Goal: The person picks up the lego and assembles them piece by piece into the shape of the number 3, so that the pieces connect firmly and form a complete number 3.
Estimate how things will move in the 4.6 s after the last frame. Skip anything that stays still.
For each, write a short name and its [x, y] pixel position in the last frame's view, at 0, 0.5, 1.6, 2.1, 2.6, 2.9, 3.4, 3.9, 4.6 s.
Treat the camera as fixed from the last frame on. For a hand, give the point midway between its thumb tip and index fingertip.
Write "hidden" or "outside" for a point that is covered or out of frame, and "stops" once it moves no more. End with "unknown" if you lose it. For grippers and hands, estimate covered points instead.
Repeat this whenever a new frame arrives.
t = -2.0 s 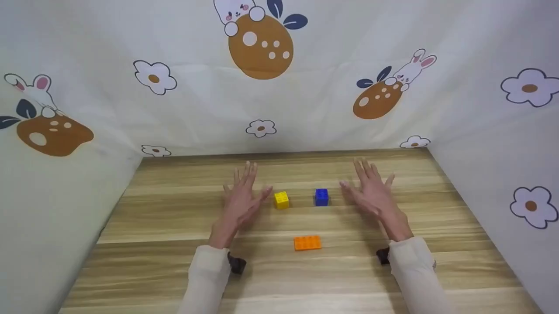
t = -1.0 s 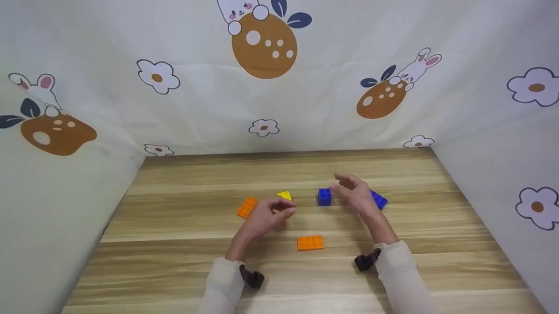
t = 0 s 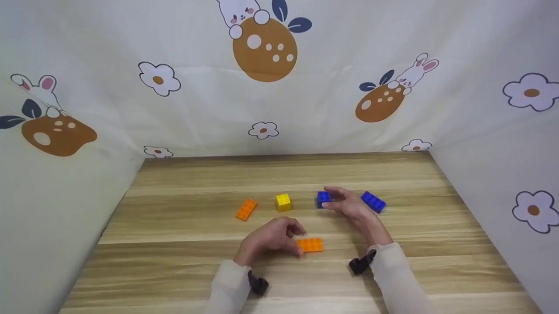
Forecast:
flat orange lego plate: [309, 245] [310, 245] [305, 231] [303, 228] [301, 229] stops
square blue lego brick: [323, 199] [323, 200] [319, 198] [310, 210] [309, 220] stops
left hand: [301, 245] [301, 248] [298, 234] stops
right hand: [320, 199] [322, 200] [320, 198] [310, 211] [309, 220] [311, 222] [312, 225] [311, 224] [321, 205]

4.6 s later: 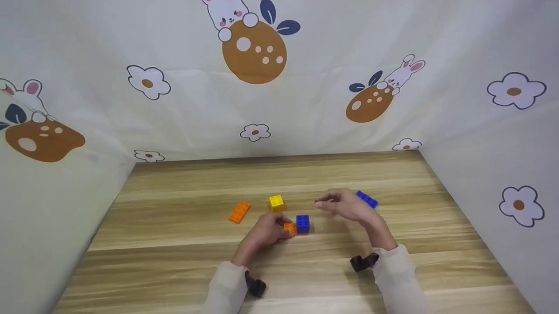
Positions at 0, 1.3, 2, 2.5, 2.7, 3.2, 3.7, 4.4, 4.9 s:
long blue lego brick: [367, 199] [367, 199] [365, 200] [357, 186] [350, 186] [332, 185] [320, 190] [303, 202] [298, 214]
right hand: [314, 205] [367, 193] [364, 202] [357, 190] [352, 189] [334, 188] [322, 194] [304, 204] [299, 215]

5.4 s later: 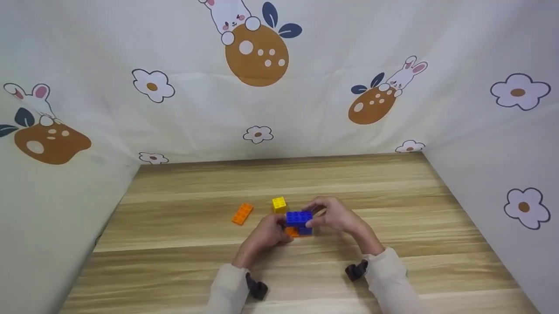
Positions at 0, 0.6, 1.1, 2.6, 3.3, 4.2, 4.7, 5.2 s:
square yellow lego brick: [279, 205] [279, 205] [279, 205] [281, 202] [294, 196] [306, 211] stops
left hand: [290, 235] [290, 234] [290, 235] [277, 205] [290, 198] [303, 212] stops

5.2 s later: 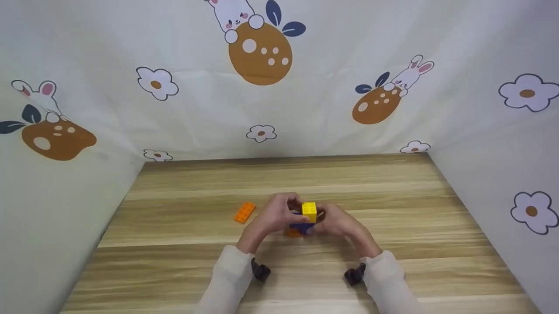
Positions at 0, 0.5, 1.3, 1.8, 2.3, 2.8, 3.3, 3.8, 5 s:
flat orange lego plate: [245, 212] [245, 212] [245, 212] [245, 212] [246, 211] [246, 210] [248, 208] [262, 198] [298, 204]
left hand: [306, 216] [304, 217] [255, 199] [238, 206] [240, 215] [240, 216] [244, 214] [255, 204] [292, 207]

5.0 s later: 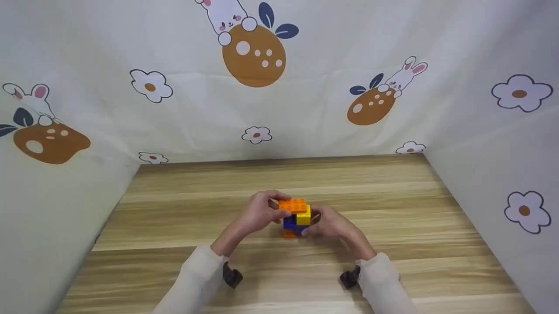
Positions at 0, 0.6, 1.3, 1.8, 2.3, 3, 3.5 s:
flat orange lego plate: [291, 235] [291, 235] [290, 235] [290, 236] [291, 235] [293, 232] [298, 224]
square blue lego brick: [300, 232] [300, 232] [300, 232] [300, 232] [300, 232] [300, 228] [305, 218]
long blue lego brick: [293, 223] [294, 224] [294, 224] [294, 224] [294, 224] [294, 220] [300, 205]
square yellow lego brick: [304, 216] [304, 219] [303, 219] [304, 219] [303, 220] [302, 213] [307, 195]
flat orange lego plate: [293, 206] [297, 208] [297, 209] [297, 209] [297, 209] [296, 201] [300, 184]
right hand: [300, 228] [299, 228] [298, 227] [297, 227] [298, 228] [297, 222] [302, 208]

